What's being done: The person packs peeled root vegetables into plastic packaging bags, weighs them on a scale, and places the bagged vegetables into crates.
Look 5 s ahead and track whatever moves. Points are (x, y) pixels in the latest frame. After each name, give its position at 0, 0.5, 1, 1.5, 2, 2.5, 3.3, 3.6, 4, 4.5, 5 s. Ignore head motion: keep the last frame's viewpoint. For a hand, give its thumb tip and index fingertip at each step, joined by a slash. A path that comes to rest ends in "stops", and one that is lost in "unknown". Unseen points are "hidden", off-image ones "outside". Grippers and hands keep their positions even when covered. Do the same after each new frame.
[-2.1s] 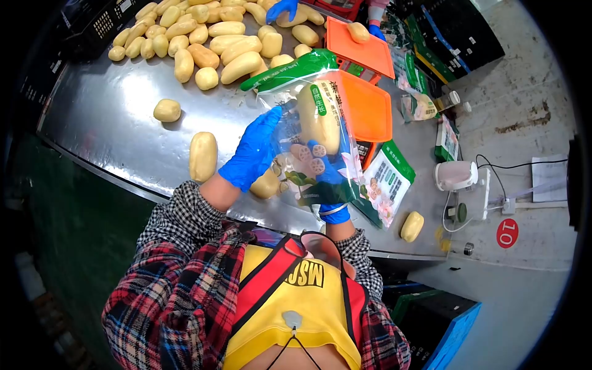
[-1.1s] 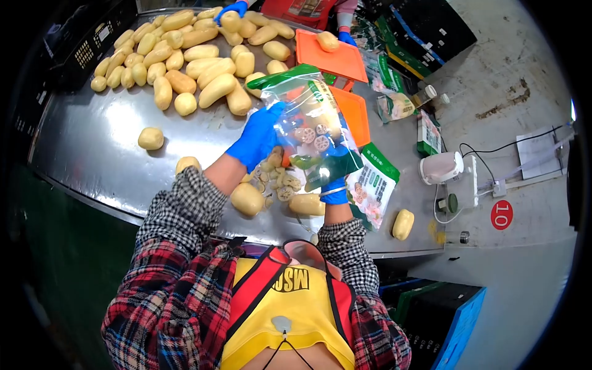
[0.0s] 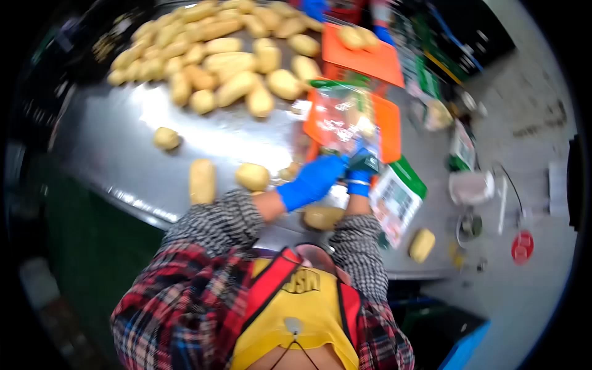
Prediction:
long pale peeled root: (361, 116) (356, 104) (361, 113) stops
long orange-tinted peeled root: (199, 77) (199, 77) (199, 77) (194, 93) (201, 119) (192, 119) (222, 137) (205, 132) (191, 148) (268, 207) (287, 222)
tapered yellow peeled root: (179, 88) (179, 88) (177, 86) (160, 116) stops
short round peeled root: (203, 102) (203, 102) (203, 102) (206, 116) (217, 143) stops
left hand: (335, 175)/(345, 162) (190, 156)/(181, 142) (180, 96)/(172, 80) (197, 98)/(198, 90) (204, 126)/(198, 111) (167, 90)/(206, 102) (200, 99)/(246, 117) (175, 98)/(220, 112) (192, 130)/(205, 132) (264, 226)/(257, 197) (275, 235)/(283, 206)
right hand: (352, 138)/(356, 132) (355, 150)/(355, 145) (351, 194)/(360, 186) (302, 195)/(306, 185) (291, 201)/(293, 188) (289, 206)/(291, 194) (239, 163)/(243, 157) (323, 184)/(323, 177) (375, 282)/(378, 273) (292, 254)/(308, 222) (290, 231)/(297, 203)

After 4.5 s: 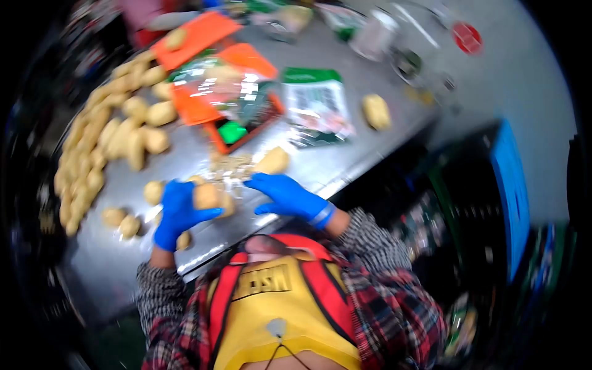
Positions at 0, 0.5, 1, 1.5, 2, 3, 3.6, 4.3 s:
green-edged clear printed bag: (222, 88) (222, 88) (222, 88) (222, 88) (222, 82) (207, 89) stops
long orange-tinted peeled root: (209, 197) (235, 192) (256, 160) (294, 133) (271, 119) (278, 131) (158, 168) (175, 167)
slim orange-tinted peeled root: hidden hidden hidden hidden hidden hidden (58, 217) (70, 204)
left hand: (219, 213)/(198, 199) (232, 212)/(220, 187) (186, 177)/(185, 175) (243, 135)/(225, 102) (239, 107)/(236, 91) (139, 177)/(127, 173) (84, 244)/(79, 244) (66, 204)/(60, 207)
right hand: (257, 214)/(246, 180) (240, 199)/(232, 175) (274, 166)/(267, 145) (312, 140)/(305, 135) (282, 122)/(278, 113) (301, 136)/(291, 126) (161, 170)/(166, 156) (108, 156)/(102, 145)

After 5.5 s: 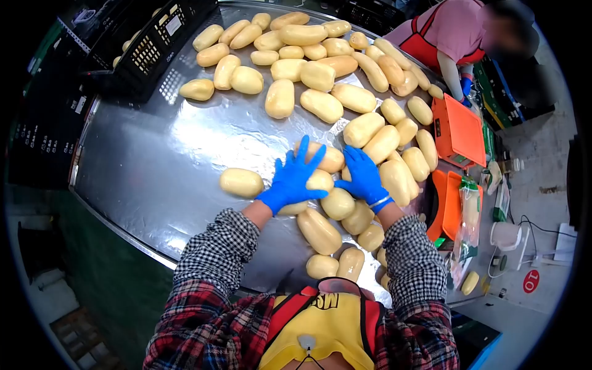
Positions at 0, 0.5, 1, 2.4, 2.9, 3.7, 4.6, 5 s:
green-edged clear printed bag: (467, 222) (467, 222) (467, 222) (467, 222) (467, 222) (461, 195) (443, 185) (442, 189)
long pale peeled root: (470, 211) (470, 211) (470, 211) (470, 211) (470, 211) (470, 211) (440, 170) (437, 168)
small stubby peeled root: (322, 266) (242, 244) stops
plump pale peeled root: hidden hidden hidden (441, 241) (453, 280) (473, 243) (446, 179) (447, 172)
tiny pointed peeled root: (196, 90) (196, 90) (205, 82) (160, 133) stops
barrel-shaped peeled root: (241, 182) (225, 172) stops
pale oval peeled root: hidden (225, 123) (223, 140) stops
left hand: (323, 195)/(322, 149) (312, 199)/(308, 167) (217, 93)/(199, 74) (437, 223)/(434, 238) (453, 266)/(479, 240) (462, 239)/(479, 224) (449, 234)/(471, 209) (445, 237)/(470, 217)
right hand: (334, 184)/(344, 149) (357, 227)/(362, 200) (360, 251)/(369, 221) (429, 299)/(441, 277) (458, 282)/(450, 268) (465, 243)/(472, 228) (446, 197)/(448, 184) (435, 199)/(434, 190)

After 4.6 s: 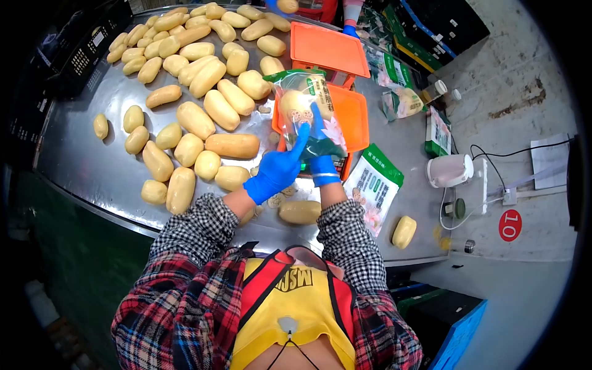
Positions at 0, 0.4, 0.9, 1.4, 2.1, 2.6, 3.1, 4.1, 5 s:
green-edged clear printed bag: (307, 113) (310, 117) (311, 121) (452, 215) (385, 355) (409, 321) (443, 208) (429, 236) (429, 236)
long pale peeled root: (319, 100) (319, 99) (319, 99) hidden hidden (408, 311) hidden hidden hidden
plump pale peeled root: (295, 106) (291, 99) (296, 101) (354, 271) (376, 364) (403, 335) (442, 213) (428, 235) (428, 235)
oblong yellow peeled root: (300, 212) (300, 212) (300, 212) (300, 212) (300, 212) (300, 212) (300, 212) (300, 212) (351, 221)
left hand: (298, 159)/(309, 130) (300, 163)/(318, 139) (295, 152)/(291, 153) (442, 214)/(432, 215) (407, 365)/(396, 365) (397, 304)/(390, 303) (295, 251)/(293, 250) (262, 229)/(247, 217) (295, 201)/(285, 188)
right hand: (303, 124)/(310, 111) (297, 127)/(300, 119) (320, 172)/(326, 163) (405, 262)/(429, 258) (385, 364)/(384, 365) (417, 332)/(419, 328) (439, 215)/(445, 211) (440, 248)/(443, 258) (356, 231)/(360, 216)

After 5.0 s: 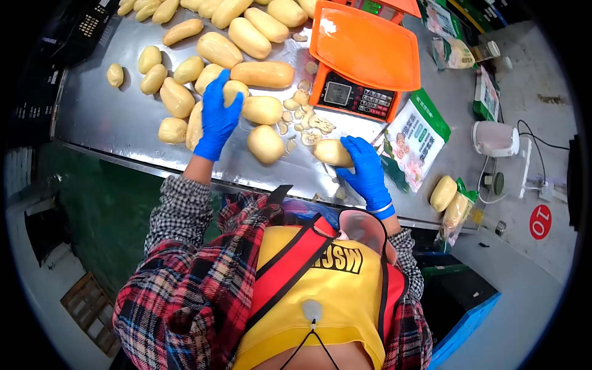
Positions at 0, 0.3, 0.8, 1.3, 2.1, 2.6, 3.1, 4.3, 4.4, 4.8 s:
thick oblong peeled root: (195, 126) (195, 126) (195, 126) (201, 119) (358, 133) (413, 192) (407, 178) (384, 69) (384, 66) (392, 47)
oblong yellow peeled root: (335, 153) (345, 144) (338, 143) (333, 149) (332, 145) stops
green-edged clear printed bag: (412, 141) (412, 141) (412, 141) (412, 141) (412, 141) (409, 135) (419, 131) (394, 63) (390, 63) (365, 47)
left hand: (243, 94)/(228, 72) (293, 90)/(288, 65) (285, 121)/(286, 100) (213, 130)/(192, 107) (344, 122)/(351, 113) (375, 156)/(382, 152) (396, 159)/(392, 154) (388, 123)/(397, 117) (369, 95)/(382, 80) (359, 104)/(363, 61)
right hand: (341, 166)/(344, 140) (348, 153)/(346, 137) (336, 157)/(348, 136) (333, 161)/(349, 133) (347, 144)/(347, 129) (400, 197)/(411, 192) (397, 188)/(411, 179) (381, 80)/(376, 77) (374, 73)/(372, 69) (376, 57)/(376, 53)

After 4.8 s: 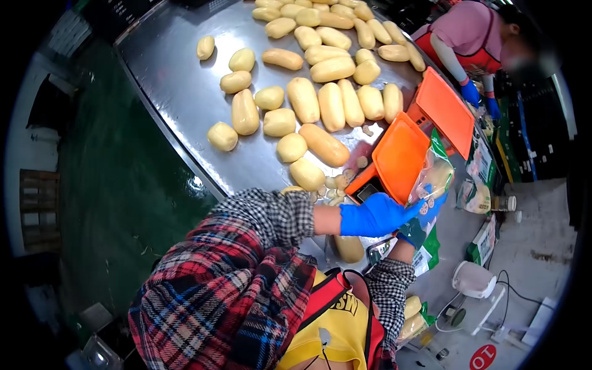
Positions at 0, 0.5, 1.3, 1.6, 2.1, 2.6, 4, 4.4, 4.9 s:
tapered yellow peeled root: (244, 111) (249, 112) (377, 266) (398, 251) (412, 215) (416, 163) (409, 334) outside hidden
thick oblong peeled root: (436, 179) (437, 184) (422, 165) (422, 165) (422, 165) hidden hidden outside hidden
green-edged clear printed bag: (428, 188) (432, 200) (440, 203) (440, 203) (433, 173) (420, 167) (403, 341) outside (294, 346)
left hand: (397, 228)/(421, 200) (263, 116)/(237, 86) (382, 238)/(403, 206) (405, 222)/(433, 201) (406, 210)/(423, 196) (397, 205)/(414, 197) (413, 327)/(417, 321) (384, 362)/(374, 357) (392, 290)/(383, 289)
right hand: (424, 190)/(425, 185) (438, 205)/(430, 197) (378, 281)/(386, 265) (398, 272)/(398, 254) (409, 215)/(419, 207) (409, 179)/(426, 175) (394, 337)/(416, 346) outside (292, 350)/(291, 351)

